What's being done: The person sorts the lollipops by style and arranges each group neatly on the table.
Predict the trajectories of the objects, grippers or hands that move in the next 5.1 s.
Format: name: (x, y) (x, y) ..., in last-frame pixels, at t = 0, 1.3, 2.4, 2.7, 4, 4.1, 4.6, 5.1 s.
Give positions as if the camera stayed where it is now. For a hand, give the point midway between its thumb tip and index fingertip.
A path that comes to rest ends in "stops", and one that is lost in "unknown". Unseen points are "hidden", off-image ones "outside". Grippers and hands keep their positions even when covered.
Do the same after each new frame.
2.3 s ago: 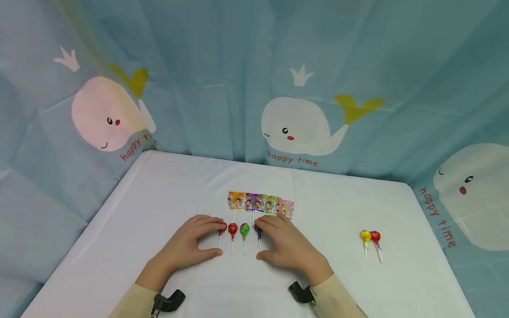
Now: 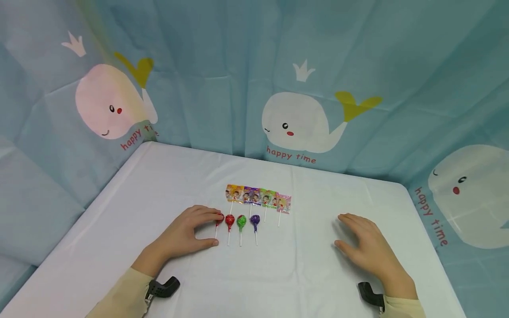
yellow round lollipop: hidden (359, 234) (354, 231) (348, 227) (317, 219) (313, 219) (297, 221) (279, 223)
right hand: (334, 231) (352, 240) (348, 236) (341, 234) (311, 228) (307, 228) (290, 229) (273, 231)

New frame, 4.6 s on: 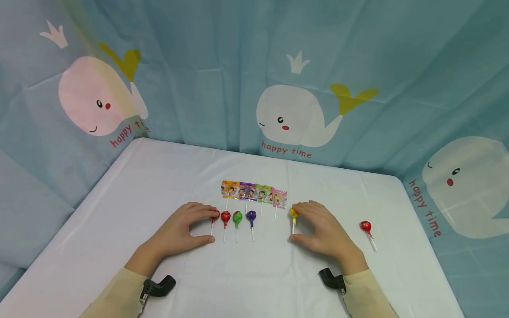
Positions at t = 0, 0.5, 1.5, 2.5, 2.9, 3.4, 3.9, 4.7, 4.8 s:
yellow round lollipop: (293, 216) (276, 219) (266, 223) stops
right hand: (287, 225) (270, 227) (258, 231) (260, 231) (266, 230) (280, 228) (297, 227) (321, 226) (324, 225)

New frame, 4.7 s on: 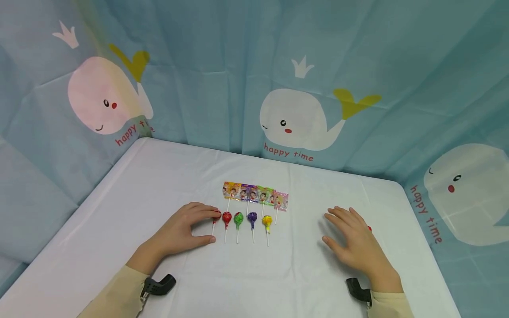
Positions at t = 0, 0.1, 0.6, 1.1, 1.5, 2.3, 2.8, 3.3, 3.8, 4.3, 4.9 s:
red round lollipop: (370, 229) (370, 229) (370, 229) (370, 229) (370, 229) (367, 231) (368, 231) (369, 230) (369, 228) (361, 221) (346, 217)
right hand: (321, 229) (324, 228) (338, 227) (351, 227) (359, 230) (361, 234) (363, 234) (364, 234) (362, 233) (353, 229) (340, 227)

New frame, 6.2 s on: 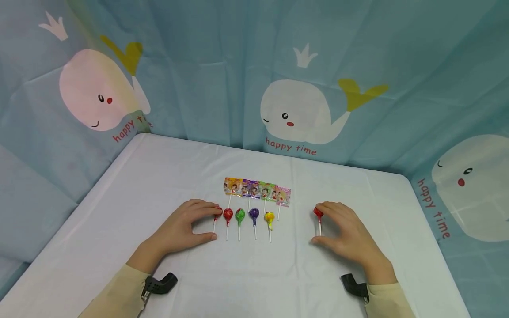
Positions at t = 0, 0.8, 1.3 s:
red round lollipop: (319, 216) (301, 217) (291, 218)
right hand: (311, 227) (292, 229) (283, 230)

